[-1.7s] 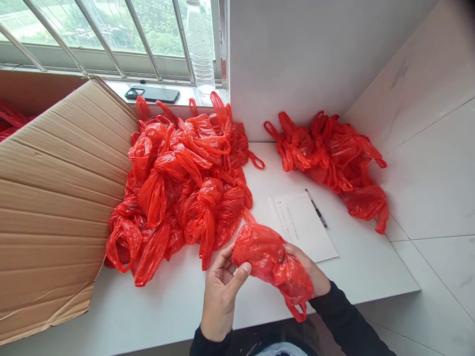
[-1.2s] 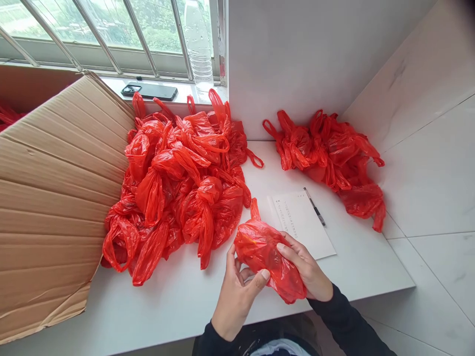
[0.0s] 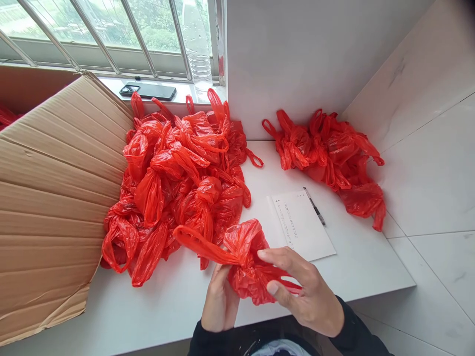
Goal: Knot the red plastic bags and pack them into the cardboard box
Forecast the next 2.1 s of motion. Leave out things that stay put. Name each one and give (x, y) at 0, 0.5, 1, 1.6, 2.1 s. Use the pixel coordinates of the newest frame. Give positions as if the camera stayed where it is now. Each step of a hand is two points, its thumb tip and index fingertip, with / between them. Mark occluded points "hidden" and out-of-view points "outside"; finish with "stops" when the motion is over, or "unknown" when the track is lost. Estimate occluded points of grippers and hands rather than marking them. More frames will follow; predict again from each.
knotted red plastic bag: (249, 262) (241, 260) (244, 268) (246, 286) (139, 275)
left hand: (233, 256)/(235, 239) (222, 263)/(222, 242) (226, 262)/(235, 247) (240, 287)/(240, 256) (112, 262)/(121, 236)
right hand: (270, 287)/(259, 258) (268, 271)/(264, 246) (275, 258)/(266, 246) (259, 274)/(249, 259) (258, 272)/(249, 258)

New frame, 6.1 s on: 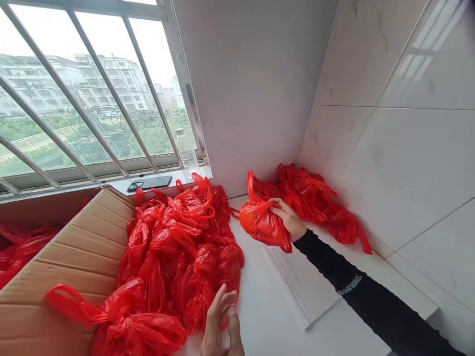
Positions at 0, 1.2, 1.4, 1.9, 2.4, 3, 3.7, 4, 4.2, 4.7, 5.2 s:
knotted red plastic bag: (263, 220) (261, 246) (254, 259) (268, 263) (269, 258) (262, 252) (263, 259) (263, 257) (263, 260) stops
left hand: (234, 303)/(222, 282) (249, 258)/(258, 249) (250, 261)/(255, 250) (250, 259)/(263, 253) (264, 260)/(265, 254) (266, 264)/(255, 250) (264, 261)/(260, 254) (268, 263)/(261, 249) (268, 262)/(264, 253) (267, 261)/(262, 255) (268, 264)/(260, 254)
right hand: (271, 206)/(269, 204) (284, 260)/(277, 253) (281, 274)/(271, 266) (277, 255)/(274, 248) (281, 251)/(277, 242) (275, 270)/(271, 253) (277, 266)/(271, 258) (278, 264)/(273, 255) (279, 268)/(274, 262) (278, 273)/(273, 261) (278, 272)/(274, 262)

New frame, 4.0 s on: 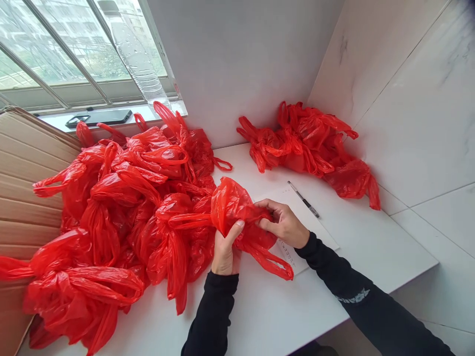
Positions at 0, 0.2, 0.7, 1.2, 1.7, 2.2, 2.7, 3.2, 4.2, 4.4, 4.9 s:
knotted red plastic bag: (237, 214) (238, 217) (236, 219) (236, 219) (234, 218) (241, 218) (244, 222) (245, 218) (245, 215) (247, 213) (239, 210)
left hand: (242, 220)/(236, 204) (244, 219)/(240, 209) (242, 218)/(238, 211) (244, 222)/(236, 210) (239, 220)/(236, 214) (254, 223)/(246, 212) (233, 223)/(231, 213) (237, 221)/(234, 213) (241, 221)/(235, 209) (251, 226)/(239, 209) (233, 220)/(230, 206)
right hand: (256, 221)/(252, 211) (257, 226)/(252, 219) (254, 232)/(250, 218) (254, 231)/(252, 219) (257, 227)/(250, 217) (259, 214)/(256, 203) (256, 219)/(253, 206) (259, 210)/(256, 196) (257, 218)/(256, 207) (259, 214)/(258, 206) (256, 224)/(255, 216)

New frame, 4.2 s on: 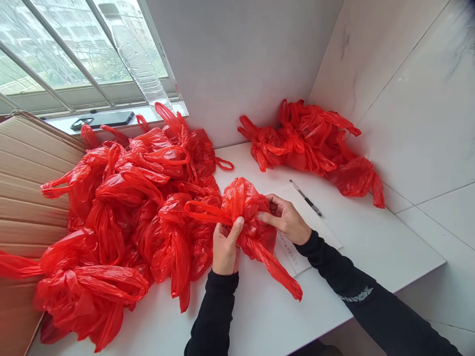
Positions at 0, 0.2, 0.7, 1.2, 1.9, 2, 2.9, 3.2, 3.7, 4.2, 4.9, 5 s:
knotted red plastic bag: (246, 214) (249, 212) (241, 208) (235, 208) (238, 207) (237, 207) (237, 209) (237, 208) (238, 208) (230, 208) stops
left hand: (242, 219)/(237, 208) (253, 225)/(240, 208) (235, 219)/(231, 205) (235, 222)/(227, 208) (237, 219)/(234, 203) (247, 222)/(239, 204) (247, 225)/(236, 207) (249, 226)/(235, 204) (249, 225)/(237, 203) (240, 221)/(227, 203) stops
right hand: (258, 217)/(257, 206) (260, 212)/(260, 205) (257, 223)/(256, 215) (260, 218)/(251, 206) (267, 202)/(255, 201) (267, 205)/(255, 201) (265, 205)/(255, 202) (262, 207)/(264, 209) (259, 214)/(264, 212) (266, 207)/(253, 201) (262, 231)/(249, 201) (263, 229)/(249, 201)

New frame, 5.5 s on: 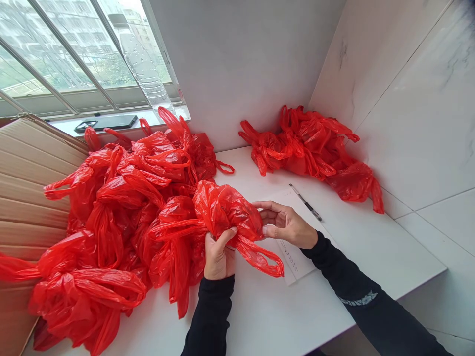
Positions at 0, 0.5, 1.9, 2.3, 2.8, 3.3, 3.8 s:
knotted red plastic bag: (227, 213) (231, 211) (235, 211) (237, 211) (238, 211) (242, 211) (246, 211)
left hand: (236, 225)/(227, 210) (253, 229)/(244, 210) (246, 229)/(239, 213) (244, 228)/(236, 207) (241, 225)/(233, 209) (241, 225)/(234, 209) (240, 224)/(239, 217)
right hand: (264, 233)/(252, 207) (260, 225)/(263, 215) (260, 222)/(262, 225) (260, 221)/(261, 217) (258, 225)/(254, 206) (257, 222)/(257, 198) (257, 215)/(259, 207)

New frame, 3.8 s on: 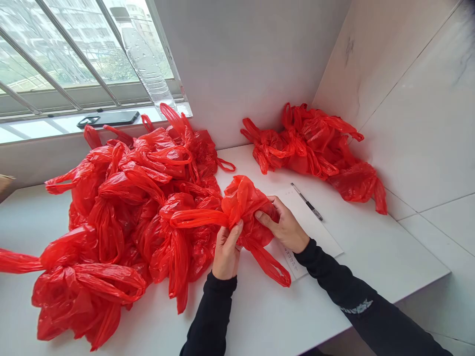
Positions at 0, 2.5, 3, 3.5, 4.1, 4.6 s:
knotted red plastic bag: (246, 210) hidden outside outside outside outside
knotted red plastic bag: hidden hidden hidden outside (78, 192) (73, 195)

